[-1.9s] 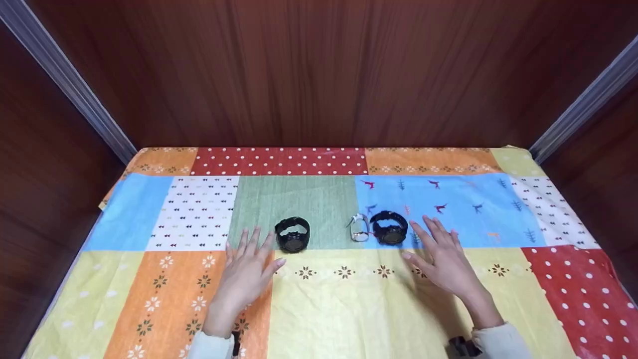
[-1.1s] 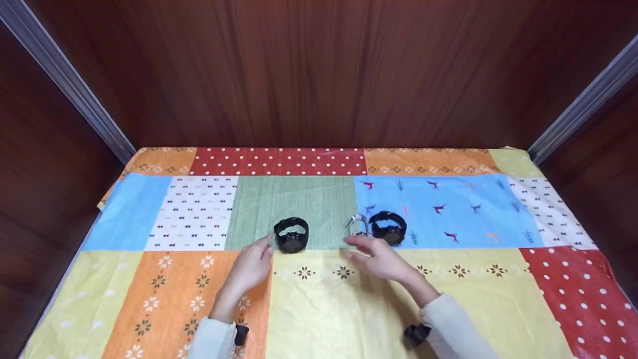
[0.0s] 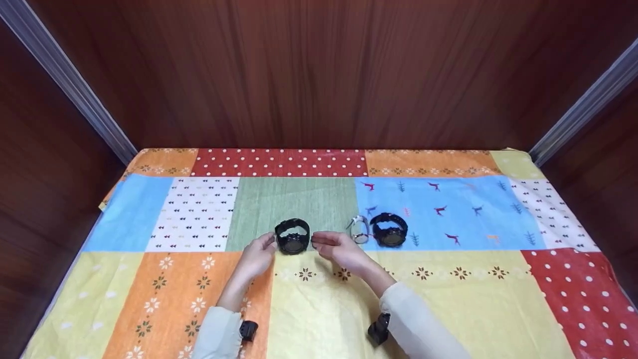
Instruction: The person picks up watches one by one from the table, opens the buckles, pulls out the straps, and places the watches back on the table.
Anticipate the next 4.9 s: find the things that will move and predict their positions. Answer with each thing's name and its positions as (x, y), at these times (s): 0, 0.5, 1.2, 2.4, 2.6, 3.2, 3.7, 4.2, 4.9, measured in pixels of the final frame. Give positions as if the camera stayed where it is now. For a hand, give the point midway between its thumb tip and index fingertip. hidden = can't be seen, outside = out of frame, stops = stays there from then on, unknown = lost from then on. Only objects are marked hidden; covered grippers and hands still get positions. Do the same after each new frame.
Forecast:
black sports watch: (292, 241) (292, 241) (303, 238) (349, 237) stops
left hand: (279, 234) (282, 233) (290, 232) (333, 224) (333, 225) (333, 224) (333, 226) (335, 229) (338, 230)
right hand: (321, 239) (319, 236) (329, 234) (380, 228) (380, 229) (381, 227) (375, 226) (373, 231) (372, 232)

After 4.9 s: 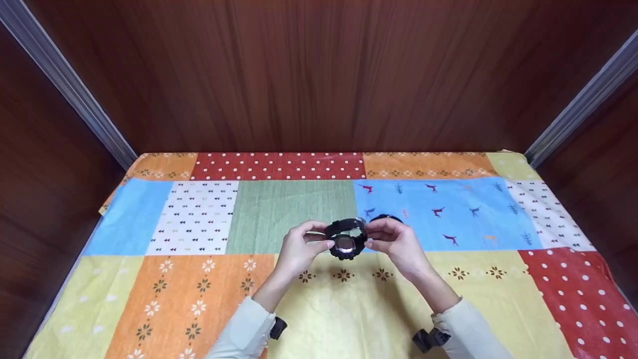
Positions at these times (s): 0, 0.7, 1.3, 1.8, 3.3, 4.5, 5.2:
left hand: (337, 231) (342, 234) (348, 235) (354, 234) (349, 238) (344, 234) (343, 234)
right hand: (370, 233) (362, 230) (360, 233) (360, 235) (363, 238) (362, 233) (353, 234)

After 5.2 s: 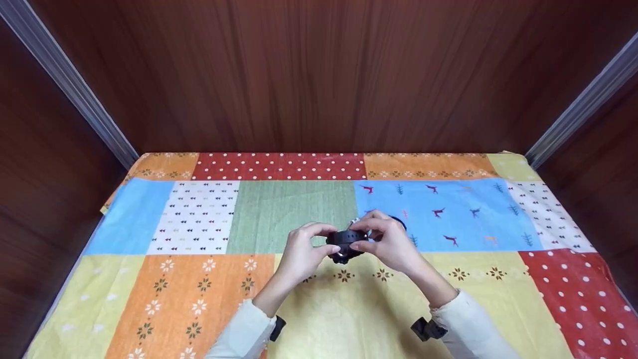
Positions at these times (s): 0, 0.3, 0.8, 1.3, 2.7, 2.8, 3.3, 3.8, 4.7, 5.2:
right hand: (354, 234) (353, 234) (353, 235) (354, 236) (354, 236) (354, 236) (355, 233) (361, 232) (368, 232) (370, 233)

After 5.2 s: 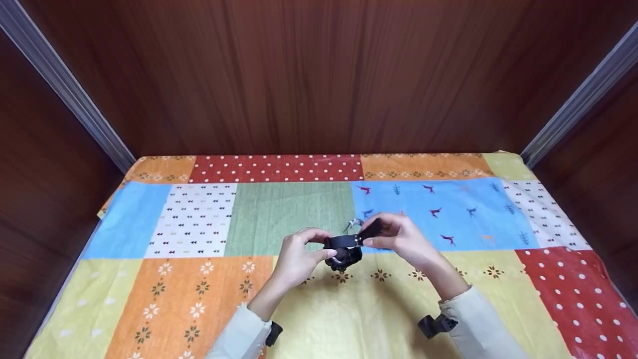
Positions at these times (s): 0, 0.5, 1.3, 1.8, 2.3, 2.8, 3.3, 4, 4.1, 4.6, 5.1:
left hand: (340, 241) (338, 238) (352, 233) (355, 235) (353, 237) (352, 237) (354, 237) (347, 240) stops

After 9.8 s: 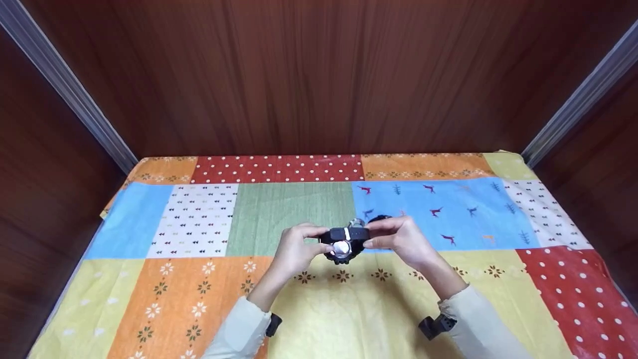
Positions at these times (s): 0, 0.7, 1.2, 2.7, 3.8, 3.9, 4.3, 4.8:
left hand: (336, 235) (335, 233) (335, 234) (331, 237) (326, 237) (326, 238) (326, 234) (318, 229)

